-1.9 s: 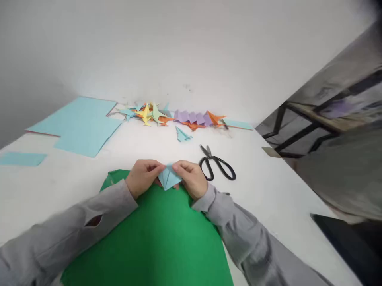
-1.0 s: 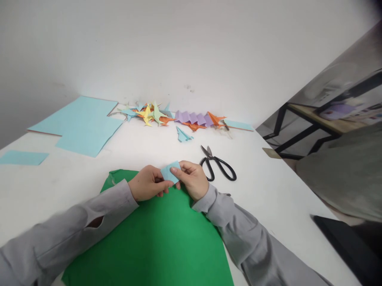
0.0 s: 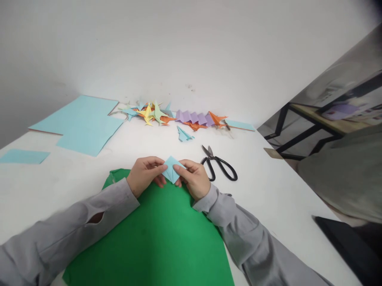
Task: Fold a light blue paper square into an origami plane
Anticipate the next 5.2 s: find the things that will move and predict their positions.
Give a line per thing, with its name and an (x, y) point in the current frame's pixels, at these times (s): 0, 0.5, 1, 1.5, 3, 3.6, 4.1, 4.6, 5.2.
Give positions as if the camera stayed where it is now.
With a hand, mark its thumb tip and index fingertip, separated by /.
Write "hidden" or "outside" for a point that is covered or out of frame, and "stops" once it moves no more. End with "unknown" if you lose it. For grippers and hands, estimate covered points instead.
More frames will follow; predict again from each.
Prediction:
small folded light blue origami paper: (173, 170) (173, 171) (171, 173) (171, 173) (172, 178) (170, 181) (172, 179) (172, 177) (170, 186)
left hand: (171, 166)/(167, 168) (173, 168)/(171, 168) (169, 168)/(171, 164) (168, 168)/(171, 163) (172, 169)/(169, 176) (172, 170)/(168, 177) (173, 171)/(169, 178) (173, 168)/(166, 173) (174, 185)/(168, 186)
right hand: (173, 167)/(172, 169) (174, 167)/(170, 163) (174, 168)/(170, 162) (174, 168)/(171, 162) (173, 166)/(172, 173) (172, 166)/(171, 175) (171, 168)/(173, 176) (173, 166)/(178, 174) (169, 173)/(174, 184)

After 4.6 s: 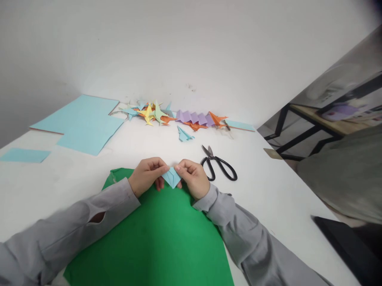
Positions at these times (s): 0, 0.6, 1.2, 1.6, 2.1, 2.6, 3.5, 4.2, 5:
small folded light blue origami paper: (172, 176) (170, 185) (170, 180) (170, 179) (170, 187) (170, 184) (164, 181) (163, 185) (171, 173)
left hand: (174, 168)/(166, 173) (174, 184)/(168, 185) (174, 178)/(168, 180) (173, 177)/(167, 179) (175, 183)/(169, 186) (176, 182)/(170, 185) (173, 174)/(168, 179) (172, 169)/(164, 181) (173, 177)/(172, 163)
right hand: (174, 166)/(178, 174) (169, 173)/(174, 184) (173, 168)/(179, 184) (175, 166)/(181, 186) (172, 171)/(177, 186) (173, 168)/(176, 189) (164, 182)/(173, 193) (161, 189)/(178, 190) (177, 164)/(176, 183)

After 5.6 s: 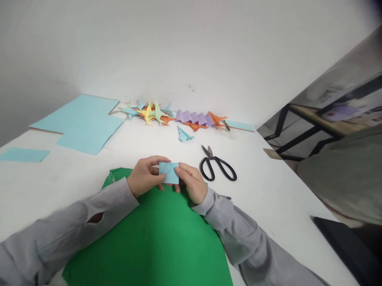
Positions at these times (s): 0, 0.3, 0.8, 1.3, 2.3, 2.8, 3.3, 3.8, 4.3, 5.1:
small folded light blue origami paper: (169, 173) (169, 173) (170, 172) (168, 182) (171, 171) (168, 164) stops
left hand: (171, 177)/(171, 162) (169, 178)/(171, 162) (166, 174)/(170, 162) (171, 174)/(165, 172) (174, 175)/(171, 177) (163, 173)/(175, 169) (171, 169)/(158, 161) (169, 166)/(164, 162) (168, 167)/(168, 165) (168, 171)/(164, 172)
right hand: (174, 167)/(172, 180) (174, 166)/(173, 179) (175, 165)/(174, 177) (168, 171)/(171, 175) (174, 163)/(175, 170) (173, 166)/(174, 161) (174, 167)/(174, 159) (169, 174)/(168, 167) stops

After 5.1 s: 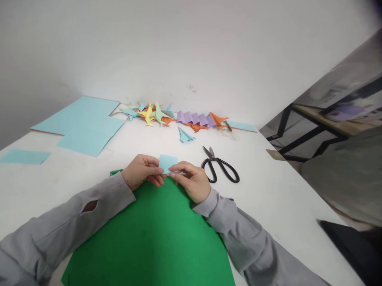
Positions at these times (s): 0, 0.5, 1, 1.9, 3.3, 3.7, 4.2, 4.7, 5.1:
left hand: (168, 172)/(164, 173) (172, 180)/(166, 178) (170, 180)/(169, 183) (170, 174)/(164, 179) (174, 179)/(168, 186) (177, 176)/(169, 185) (177, 176)/(172, 185) (179, 180)/(172, 187) (177, 179)/(171, 189)
right hand: (170, 174)/(169, 170) (171, 170)/(176, 170) (171, 169)/(176, 168) (180, 163)/(175, 162) (175, 164)/(177, 163) stops

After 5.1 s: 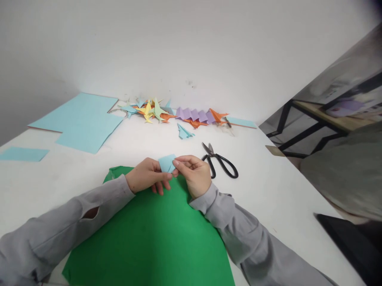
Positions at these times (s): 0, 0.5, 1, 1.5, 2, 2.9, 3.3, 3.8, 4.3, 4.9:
left hand: (176, 176)/(170, 186) (173, 183)/(172, 180) (174, 171)/(170, 180) (177, 172)/(173, 177) (174, 170)/(169, 180) (174, 172)/(170, 181) (175, 172)/(168, 181) (175, 175)/(166, 181) (174, 169)/(164, 180) (171, 174)/(167, 179)
right hand: (173, 161)/(175, 161) (175, 159)/(177, 159) (175, 159)/(177, 159) (172, 161)/(175, 161) (181, 157)/(177, 157) (169, 166)/(174, 176) (170, 165)/(176, 174) (166, 168)/(170, 175) (171, 164)/(176, 175) (173, 163)/(177, 173)

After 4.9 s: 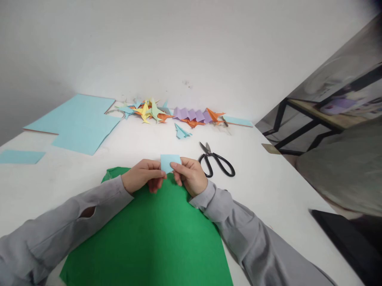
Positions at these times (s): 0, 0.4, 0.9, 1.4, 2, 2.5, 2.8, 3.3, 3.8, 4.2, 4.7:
small folded light blue origami paper: (170, 163) (174, 161) (167, 165) (167, 165) (168, 162) (170, 163) (169, 163) (168, 164) (168, 167) stops
left hand: (169, 173)/(164, 179) (164, 174)/(165, 178) (173, 174)/(163, 182) (173, 174)/(162, 181) (169, 168)/(163, 170) (166, 163)/(162, 164) (167, 165)/(162, 165) (166, 161)/(164, 163) (166, 163)/(161, 166) (165, 161)/(162, 166) (162, 160)/(162, 164)
right hand: (170, 163)/(175, 173) (175, 159)/(180, 170) (166, 168)/(171, 176) (166, 169)/(174, 177) (171, 165)/(173, 175) (167, 169)/(171, 170) (165, 169)/(164, 170) (164, 169)/(163, 175) (169, 165)/(163, 159) (167, 172)/(162, 160) (170, 170)/(166, 160)

